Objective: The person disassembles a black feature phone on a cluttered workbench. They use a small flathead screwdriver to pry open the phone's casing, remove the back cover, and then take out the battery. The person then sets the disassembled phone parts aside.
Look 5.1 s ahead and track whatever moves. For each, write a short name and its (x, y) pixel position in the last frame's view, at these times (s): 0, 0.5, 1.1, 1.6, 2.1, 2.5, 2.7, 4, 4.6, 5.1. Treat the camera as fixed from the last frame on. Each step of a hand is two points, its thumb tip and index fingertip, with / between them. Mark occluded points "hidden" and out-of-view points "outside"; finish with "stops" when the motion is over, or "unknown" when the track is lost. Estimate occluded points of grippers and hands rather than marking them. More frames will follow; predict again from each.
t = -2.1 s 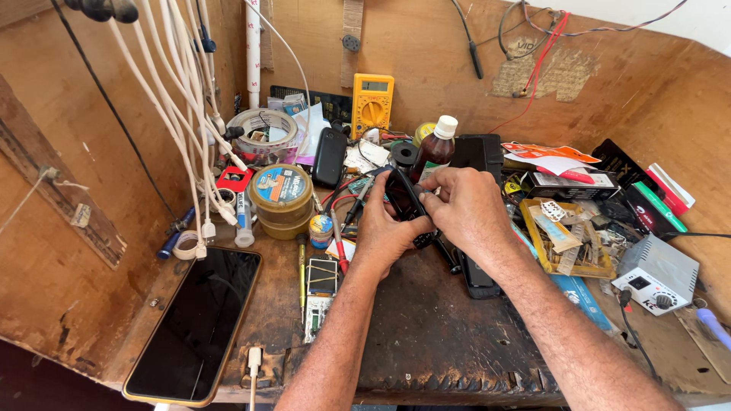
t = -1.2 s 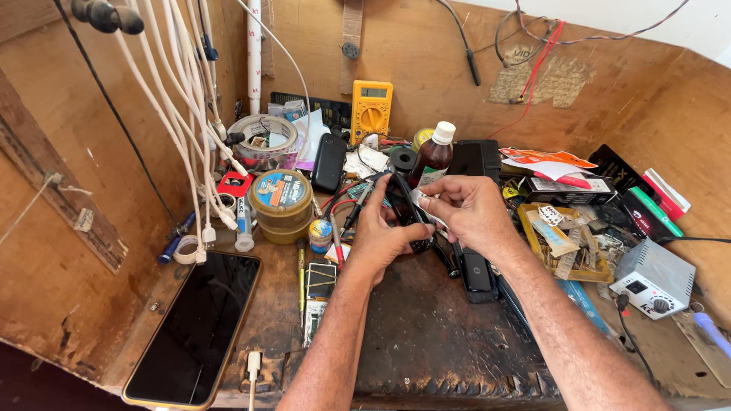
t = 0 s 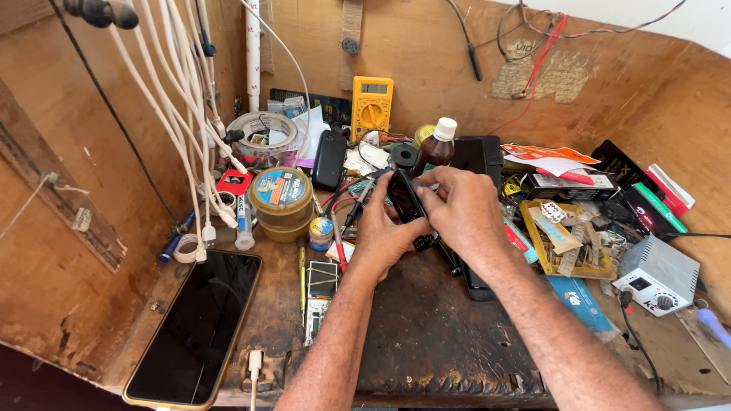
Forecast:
small flat pry tool with white handle: hidden hidden hidden (429, 196) (425, 197) (423, 197) (422, 197) (465, 213) (485, 226) hidden
left hand: (433, 227)/(392, 175) (434, 225)/(394, 175) (435, 220)/(395, 172) (432, 226)/(390, 173) (430, 220)/(393, 173) (432, 219)/(396, 172) (431, 221)/(394, 173) (430, 217)/(387, 172) (398, 192)/(404, 197) (391, 199)/(404, 183)
right hand: (423, 191)/(424, 180) (420, 188)/(421, 181) (419, 189)/(421, 181) (426, 193)/(429, 188) (423, 197)/(424, 186) (422, 195)/(421, 187) (419, 193)/(416, 190) (459, 198)/(461, 198) (487, 224)/(497, 224) (457, 221)/(464, 211)

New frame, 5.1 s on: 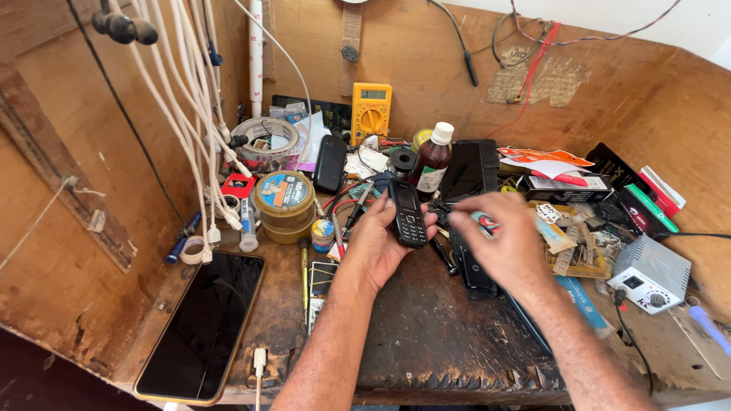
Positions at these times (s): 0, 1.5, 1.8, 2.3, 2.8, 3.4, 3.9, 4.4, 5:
black feature phone with white keypad board: (408, 213) (421, 222) (420, 217) stops
black phone front cover with keypad: hidden (470, 196) (480, 205) (481, 223) (472, 231) (464, 231) (458, 219) stops
left hand: (391, 202)/(402, 186) (417, 229)/(408, 184) (413, 227)/(416, 195) (409, 226)/(413, 198) (404, 223)/(410, 197) (404, 222)/(407, 197) (409, 225)/(409, 194) stops
right hand: (454, 222)/(460, 212) (509, 199)/(494, 196) (527, 216)/(508, 216) (513, 239)/(509, 223) (503, 249)/(498, 233) (505, 262)/(498, 245) (460, 238)/(472, 202) (404, 238)/(416, 190) (451, 203)/(458, 210)

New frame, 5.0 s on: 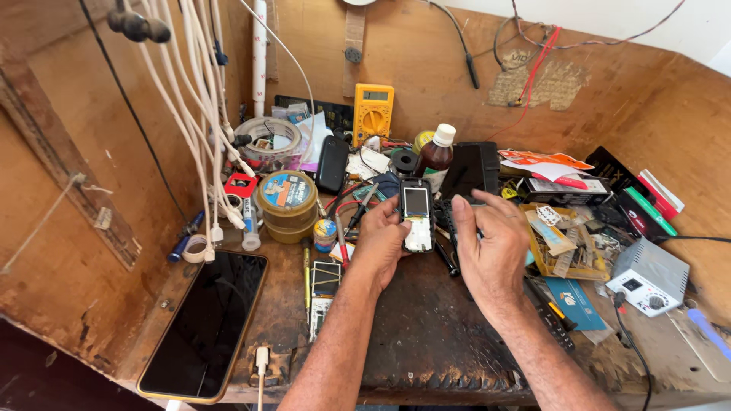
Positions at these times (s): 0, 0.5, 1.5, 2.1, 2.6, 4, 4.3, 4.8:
black feature phone with white keypad board: (417, 216) (413, 212) (413, 214) (407, 208) (403, 207) (426, 218) (398, 227) (392, 232)
left hand: (412, 224)/(411, 195) (412, 225)/(413, 194) (407, 221)/(407, 192) (380, 189)/(402, 190) (365, 183)/(393, 185) (331, 175)/(359, 166) (344, 173)/(372, 165) (351, 172)/(375, 168)
right hand: (454, 205)/(460, 212) (411, 224)/(429, 179) (412, 239)/(429, 199) (432, 230)/(444, 215) (406, 254)/(421, 230) (411, 238)/(442, 230) (384, 246)/(419, 234) (380, 252)/(412, 237)

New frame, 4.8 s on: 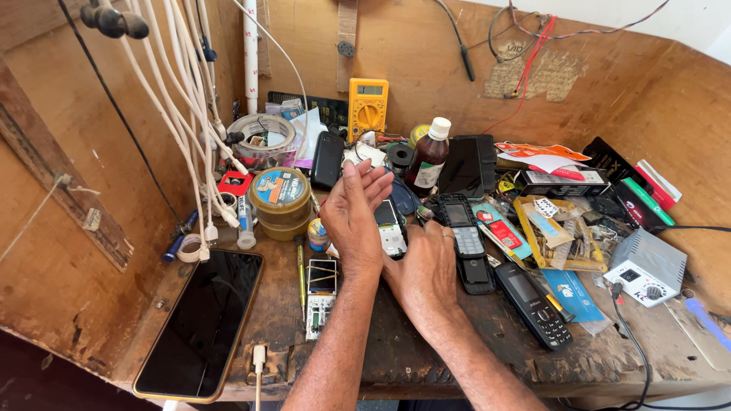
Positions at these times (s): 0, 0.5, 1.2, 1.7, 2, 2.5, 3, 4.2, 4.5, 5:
black feature phone with black keypad: (532, 305) (532, 305) (532, 305) (532, 305) (532, 305) (536, 304) (484, 229) (425, 207) stops
left hand: (345, 169)/(370, 164) (355, 169)/(376, 166) (362, 169)/(384, 169) (367, 170)/(389, 170) (368, 170)/(389, 171) (368, 169)/(389, 170) (427, 186)/(445, 176) (429, 197)/(426, 176) (431, 201)/(412, 172) (437, 203)/(409, 162)
right hand: (377, 249)/(409, 232) (468, 211)/(479, 210) (486, 212)/(491, 215) (503, 219)/(506, 226) (499, 283)/(530, 276) (509, 308)/(537, 286) (472, 227)/(494, 222) (444, 231)/(450, 221) (450, 234)/(445, 220) (447, 230)/(442, 219)

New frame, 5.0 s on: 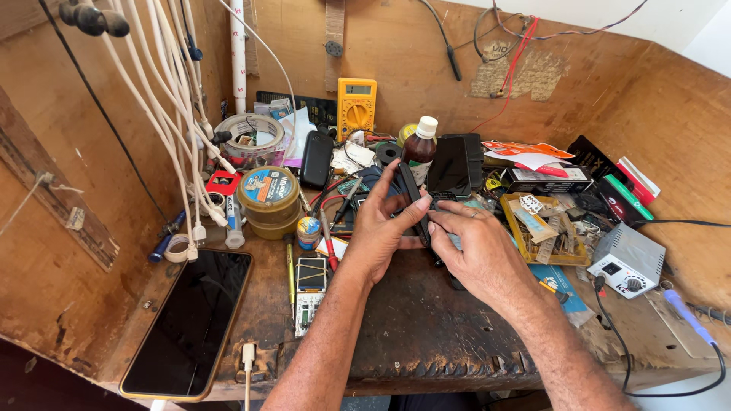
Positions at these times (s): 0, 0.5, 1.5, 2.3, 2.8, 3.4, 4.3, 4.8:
dark phone back cover: hidden hidden hidden hidden hidden (429, 188) (512, 231) (511, 230)
left hand: (424, 201)/(397, 162) (429, 211)/(407, 173) (415, 197)/(391, 160) (414, 199)/(394, 160) (419, 209)/(390, 161) (405, 212)/(386, 159) (403, 198)/(409, 182) (402, 198)/(408, 182)
right hand: (434, 228)/(429, 217) (438, 236)/(441, 233) (434, 229)/(430, 218) (429, 231)/(426, 215) (436, 225)/(435, 220) (443, 216)/(430, 196) (530, 241)/(531, 224) (525, 237)/(528, 227)

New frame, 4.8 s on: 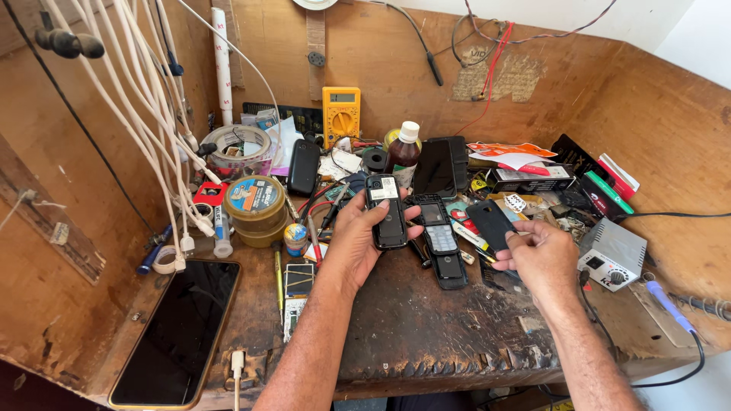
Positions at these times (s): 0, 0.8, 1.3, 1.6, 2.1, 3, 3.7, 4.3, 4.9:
dark phone back cover: (495, 228) (485, 228) (475, 228) stops
black phone battery: (388, 224) (387, 218) (386, 219) (387, 217) (387, 220) (461, 188) (484, 219) (477, 216) hidden
left hand: (387, 202)/(393, 186) (362, 190)/(385, 179) (362, 189)/(378, 173) (363, 189)/(380, 173) (368, 191)/(384, 175) (359, 187)/(381, 173) stops
right hand: (510, 235)/(514, 225) (453, 208)/(451, 205) (390, 197)/(389, 193) (394, 193)/(394, 192) (394, 191)/(395, 191) (476, 174)/(470, 168) (491, 203)/(486, 201) (482, 200)/(478, 194) (401, 231)/(400, 223)

